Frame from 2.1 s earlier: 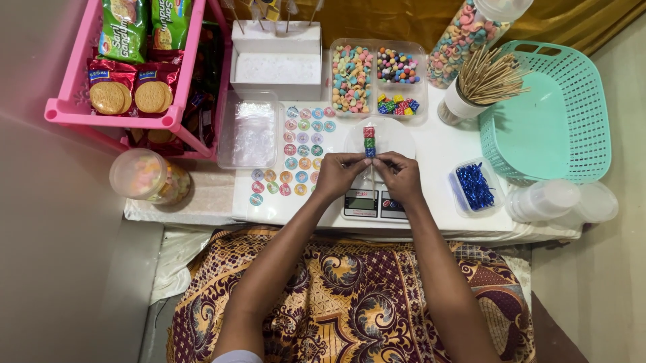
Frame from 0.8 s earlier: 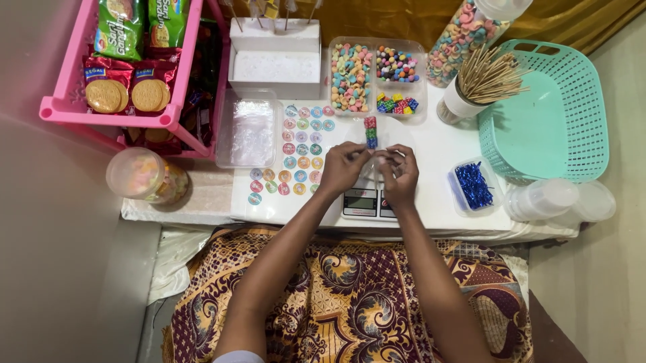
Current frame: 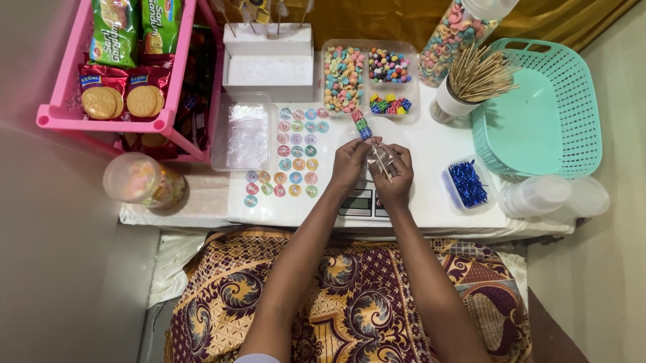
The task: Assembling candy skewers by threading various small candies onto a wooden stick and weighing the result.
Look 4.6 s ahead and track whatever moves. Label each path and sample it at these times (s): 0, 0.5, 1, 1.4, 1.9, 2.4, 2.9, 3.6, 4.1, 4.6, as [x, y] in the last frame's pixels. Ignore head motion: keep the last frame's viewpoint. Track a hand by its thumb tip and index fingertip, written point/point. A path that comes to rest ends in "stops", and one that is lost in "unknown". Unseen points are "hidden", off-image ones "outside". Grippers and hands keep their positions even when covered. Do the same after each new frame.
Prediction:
candy skewer in clear wrapper: [367, 136] [370, 136] [369, 135] [364, 133] [367, 134] [371, 136] [368, 133] [367, 134] [361, 132] [377, 153]
left hand: [371, 139]/[377, 143] [375, 142]/[379, 143] [371, 140]/[378, 142] [367, 139]/[374, 137] [371, 140]/[376, 143] [375, 142]/[380, 146] [372, 140]/[379, 142] [371, 141]/[377, 142] [362, 137]/[370, 137] [376, 163]/[377, 171]
right hand: [369, 159]/[381, 143] [375, 156]/[385, 145] [373, 160]/[373, 151] [371, 161]/[368, 151] [377, 157]/[379, 148] [378, 153]/[385, 147] [372, 156]/[379, 149] [375, 156]/[378, 148] [389, 165]/[376, 152] [385, 160]/[381, 158]

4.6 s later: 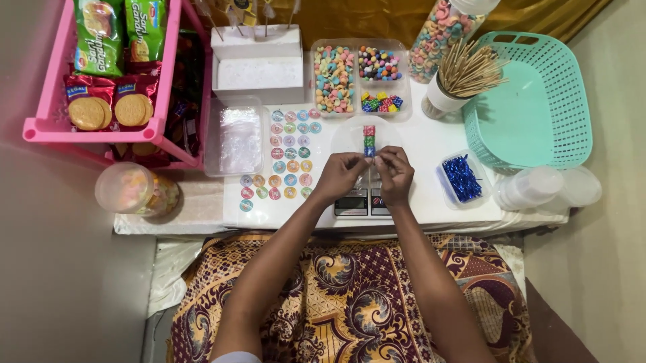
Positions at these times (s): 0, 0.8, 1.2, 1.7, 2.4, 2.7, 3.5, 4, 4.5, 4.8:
candy skewer in clear wrapper: [369, 151] [369, 154] [372, 155] [374, 155] [374, 153] [371, 153] [352, 136] [347, 137] [344, 137] [354, 141]
left hand: [369, 161]/[371, 170] [366, 166]/[369, 167] [371, 167]/[368, 164] [369, 166]/[371, 160] [371, 166]/[369, 160] [369, 165]/[368, 161] [356, 141]/[358, 147] [352, 142]/[356, 147] [348, 142]/[351, 147] [360, 147]/[361, 148]
right hand: [378, 158]/[374, 156] [374, 163]/[373, 159] [375, 163]/[374, 158] [376, 160]/[375, 158] [375, 160]/[375, 158] [375, 161]/[375, 158] [371, 161]/[374, 164] [373, 162]/[370, 152] [365, 161]/[364, 155] [362, 161]/[366, 157]

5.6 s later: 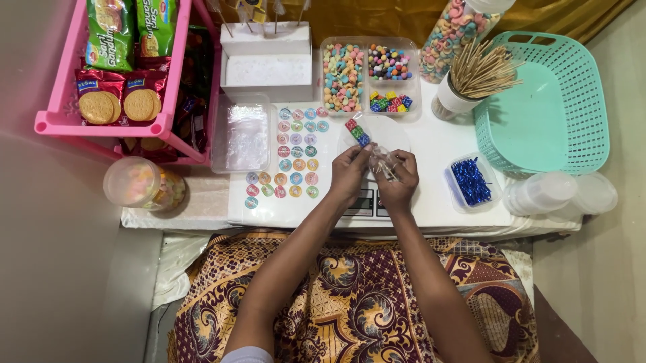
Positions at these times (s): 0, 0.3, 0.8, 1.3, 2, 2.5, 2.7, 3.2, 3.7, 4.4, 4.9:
candy skewer in clear wrapper: [364, 140] [366, 139] [367, 140] [367, 141] [377, 146] [382, 149] stops
blue twist tie: hidden hidden hidden hidden hidden hidden hidden hidden hidden [490, 181] [444, 162]
left hand: [372, 147]/[374, 146] [371, 148]/[373, 147] [375, 147]/[376, 147] [375, 148]/[377, 149] [381, 153]/[382, 156] [386, 159]/[385, 162] stops
right hand: [373, 160]/[380, 154] [368, 163]/[377, 148] [376, 159]/[379, 153] [378, 157]/[380, 154] [402, 161]/[394, 172] [404, 156]/[398, 152] [447, 156]/[447, 150] [471, 186]/[476, 185] [484, 187]/[484, 183] [485, 183]/[487, 180] [446, 168]/[450, 164]

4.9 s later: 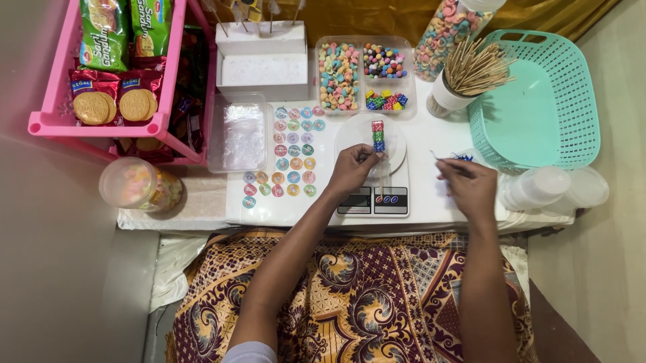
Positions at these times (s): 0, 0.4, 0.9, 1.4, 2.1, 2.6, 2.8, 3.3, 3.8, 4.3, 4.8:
blue twist tie: [438, 159] [385, 155] [385, 155] [385, 156] [385, 153] [382, 151] [381, 150] [380, 149] [378, 153] [375, 146] [374, 143]
left hand: [381, 156]/[380, 157] [381, 158]/[381, 159] [382, 159]/[383, 158] [382, 159]/[384, 156] [380, 155]/[383, 156] [377, 154]/[381, 151] [375, 152]/[379, 147] [375, 151]/[378, 145] [376, 156]/[367, 138] [373, 152]/[365, 145] [371, 150]/[367, 139]
right hand: [440, 165]/[444, 162] [390, 159]/[387, 145] [388, 158]/[388, 155] [391, 155]/[394, 147] [392, 153]/[393, 145] [390, 150]/[394, 144] [387, 149]/[390, 143] [386, 156]/[382, 152] [380, 155]/[376, 160] [381, 147]/[376, 145] [377, 147]/[375, 144]

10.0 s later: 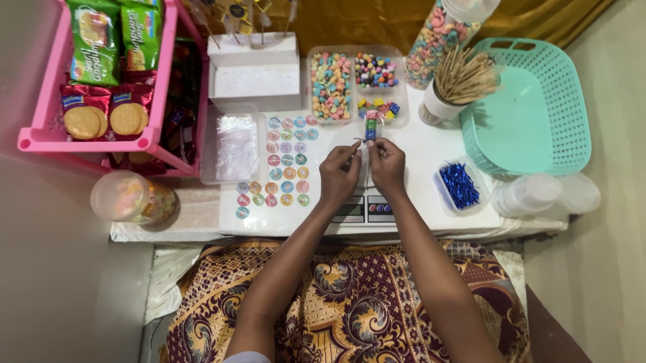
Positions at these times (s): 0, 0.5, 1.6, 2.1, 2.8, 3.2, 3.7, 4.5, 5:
right hand: [371, 142]/[366, 148] [369, 143]/[363, 147] [368, 147]/[364, 143] [368, 146]/[365, 143] [364, 150]/[364, 136] [363, 149]/[361, 136] [366, 148]/[366, 147] stops

